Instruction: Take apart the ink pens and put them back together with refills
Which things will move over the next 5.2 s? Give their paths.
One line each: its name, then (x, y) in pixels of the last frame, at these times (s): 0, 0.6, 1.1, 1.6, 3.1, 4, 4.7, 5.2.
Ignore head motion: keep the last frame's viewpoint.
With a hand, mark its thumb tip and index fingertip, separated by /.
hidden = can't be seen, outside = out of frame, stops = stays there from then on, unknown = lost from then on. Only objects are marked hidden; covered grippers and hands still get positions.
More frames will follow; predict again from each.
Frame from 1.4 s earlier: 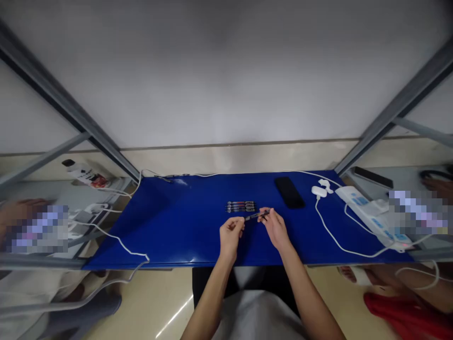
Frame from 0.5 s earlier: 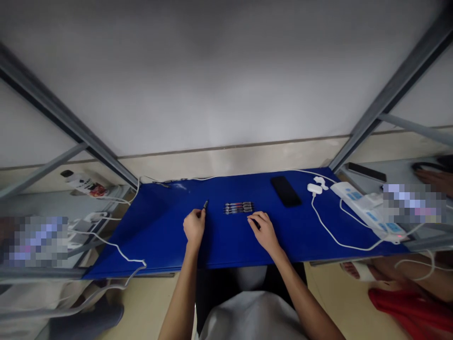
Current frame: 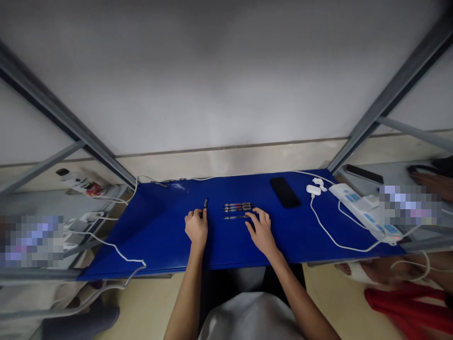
left hand: (204, 210)/(203, 213) (199, 210)/(198, 209) (238, 225)/(241, 219) (239, 225)/(238, 228) (235, 223)/(236, 225) (227, 220)/(230, 225) stops
right hand: (249, 222)/(245, 214) (249, 221)/(245, 220) (249, 221)/(244, 223) (244, 228)/(241, 227) (251, 220)/(248, 209) (269, 212)/(264, 211) (257, 213)/(258, 202) (262, 197)/(260, 192)

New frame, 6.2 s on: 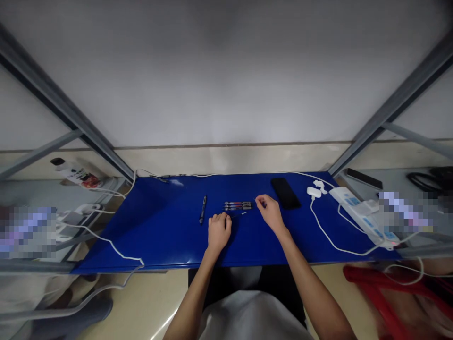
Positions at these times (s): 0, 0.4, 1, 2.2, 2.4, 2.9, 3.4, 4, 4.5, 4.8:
thin pen refill: (241, 214) (241, 216) (241, 217) (240, 218) (239, 218) (241, 222) stops
right hand: (258, 200)/(255, 200) (253, 213)/(251, 214) (252, 214)/(250, 215) (249, 215)/(246, 215) (246, 218)/(244, 216) (248, 220)/(246, 223) (255, 220)/(253, 222) (255, 220)/(252, 230) stops

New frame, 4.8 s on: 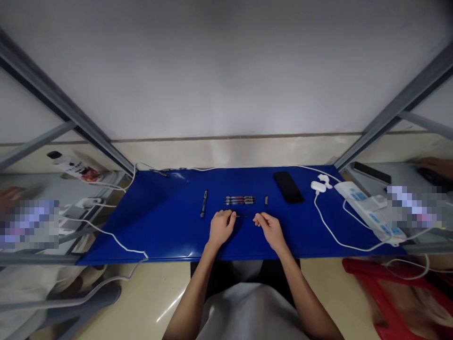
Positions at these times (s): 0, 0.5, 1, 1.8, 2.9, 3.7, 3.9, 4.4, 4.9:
grey pen grip tip: (267, 200) (267, 200) (267, 200) (267, 200) (267, 200) (261, 211) (258, 213) (249, 219) (248, 219)
left hand: (235, 213)/(233, 222) (235, 213)/(233, 222) (235, 213)/(233, 222) (234, 213)/(232, 222) (244, 220)/(239, 222) (240, 216)/(236, 220) (240, 217)/(236, 220) (246, 223)/(241, 222) (244, 221)/(243, 218)
right hand: (257, 215)/(255, 222) (257, 215)/(255, 222) (258, 215)/(255, 222) (257, 216)/(254, 222) (255, 217)/(249, 215) (269, 212)/(265, 209) (266, 213)/(262, 210) (255, 219)/(250, 217) (252, 220)/(249, 220)

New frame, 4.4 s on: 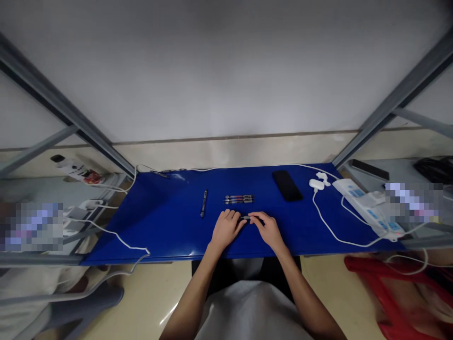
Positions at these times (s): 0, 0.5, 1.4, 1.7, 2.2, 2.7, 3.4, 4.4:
gel pen with clear barrel: (241, 218) (242, 216) (242, 219) (242, 219) (245, 219) (246, 215) (259, 218) (260, 219)
left hand: (245, 221)/(240, 220) (242, 219)/(242, 217) (241, 218)/(240, 220) (243, 220)/(243, 218) (244, 221)/(245, 217) (237, 213)/(243, 212) (247, 222)/(249, 227) (237, 215)/(242, 219)
right hand: (253, 217)/(249, 215) (250, 218)/(248, 218) (247, 221)/(245, 220) (246, 221)/(244, 221) (251, 221)/(247, 221) (258, 216)/(257, 215) (280, 208)/(272, 220) (282, 210)/(276, 221)

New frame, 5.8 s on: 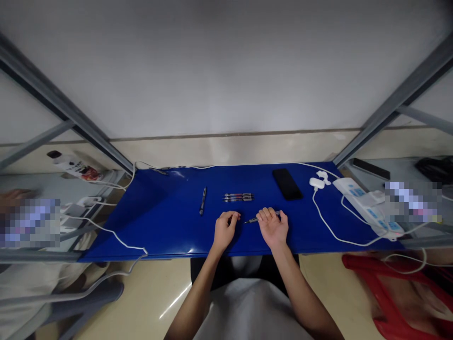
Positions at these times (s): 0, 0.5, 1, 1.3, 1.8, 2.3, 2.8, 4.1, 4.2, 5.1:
gel pen with clear barrel: (260, 218) (260, 218) (260, 219) (260, 219) (260, 219) (261, 219) (233, 214) (208, 199) stops
left hand: (237, 214)/(241, 218) (236, 214)/(241, 218) (237, 214)/(241, 218) (236, 214)/(241, 218) (237, 214)/(241, 218) (250, 226)/(249, 225) (217, 205)/(222, 207) (208, 204)/(205, 207) stops
right hand: (280, 210)/(277, 219) (278, 210)/(276, 219) (280, 209)/(276, 219) (279, 209)/(276, 220) (278, 209)/(275, 219) (280, 207)/(274, 217) (245, 223)/(240, 225) (233, 231)/(237, 237) stops

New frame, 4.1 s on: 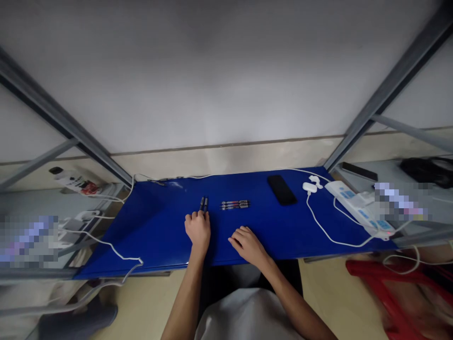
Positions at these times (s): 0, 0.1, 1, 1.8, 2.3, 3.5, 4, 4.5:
gel pen with clear barrel: (235, 208) (235, 208) (235, 208) (234, 208) (233, 214) (238, 221) stops
left hand: (206, 212)/(203, 216) (205, 212)/(202, 215) (203, 212)/(202, 216) (204, 211)/(201, 212) (226, 216)/(224, 210) (237, 223)/(238, 222) stops
right hand: (231, 238)/(234, 244) (230, 238)/(234, 244) (231, 238)/(234, 244) (240, 221)/(239, 208) (244, 217)/(242, 208) (243, 222)/(238, 223) (244, 222)/(243, 211) (243, 222)/(243, 211)

